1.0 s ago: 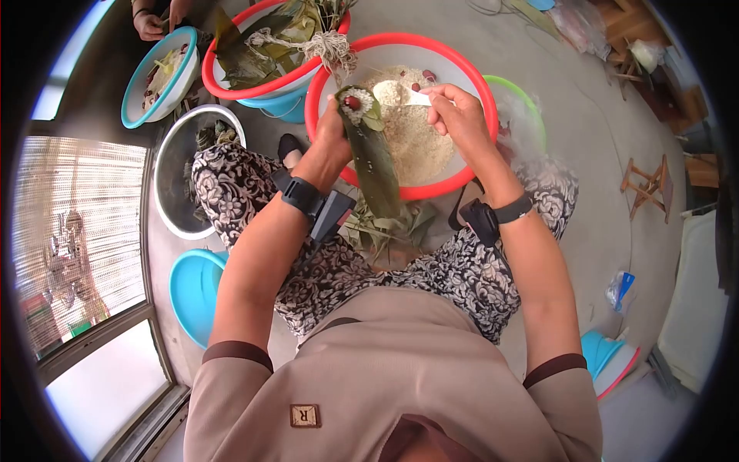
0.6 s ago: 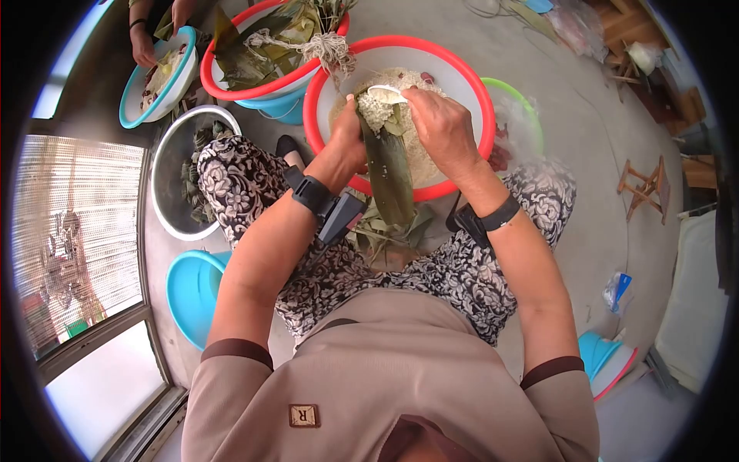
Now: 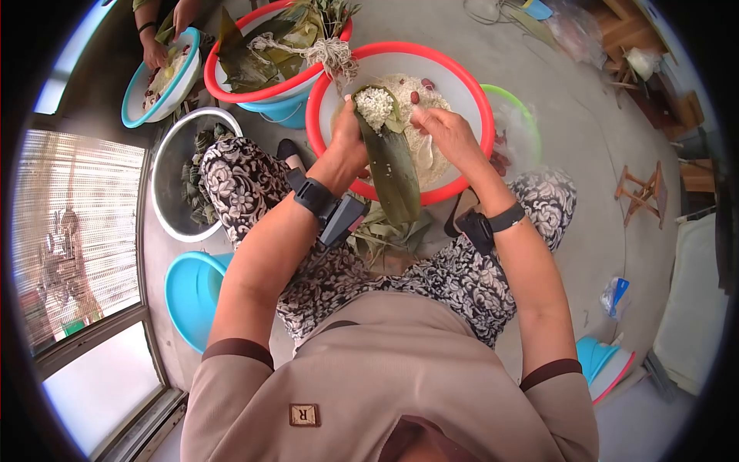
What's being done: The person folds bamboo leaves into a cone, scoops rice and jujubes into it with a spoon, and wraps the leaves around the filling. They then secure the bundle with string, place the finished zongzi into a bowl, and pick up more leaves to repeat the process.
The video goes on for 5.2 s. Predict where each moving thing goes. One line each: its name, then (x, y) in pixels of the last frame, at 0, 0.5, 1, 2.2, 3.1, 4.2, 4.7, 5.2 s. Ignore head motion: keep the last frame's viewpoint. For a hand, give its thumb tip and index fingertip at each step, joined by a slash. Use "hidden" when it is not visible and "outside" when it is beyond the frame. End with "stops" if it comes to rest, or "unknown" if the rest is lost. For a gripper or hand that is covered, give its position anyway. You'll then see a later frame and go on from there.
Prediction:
bamboo leaf cone with rice filling: (383, 133) (401, 134) (401, 131) (403, 130) (395, 125) (395, 117) (412, 95) (420, 82)
left hand: (352, 93)/(384, 96) (367, 90)/(405, 94) (370, 90)/(406, 94) (371, 82)/(409, 91) (359, 75)/(397, 81) (368, 81)/(407, 93) (380, 80)/(412, 81) (390, 76)/(418, 76)
right hand: (413, 119)/(425, 129) (413, 120)/(422, 128) (419, 108)/(414, 91) (419, 119)/(424, 109) (422, 119)/(409, 97) (411, 130)/(404, 116) (416, 109)/(422, 96) (422, 92)/(424, 83)

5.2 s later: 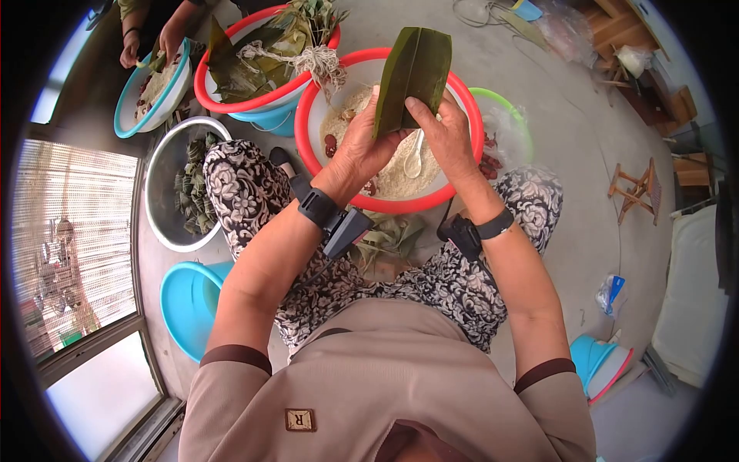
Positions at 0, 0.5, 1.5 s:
left hand: (377, 88)/(405, 86) (392, 94)/(410, 93) (387, 96)/(400, 92)

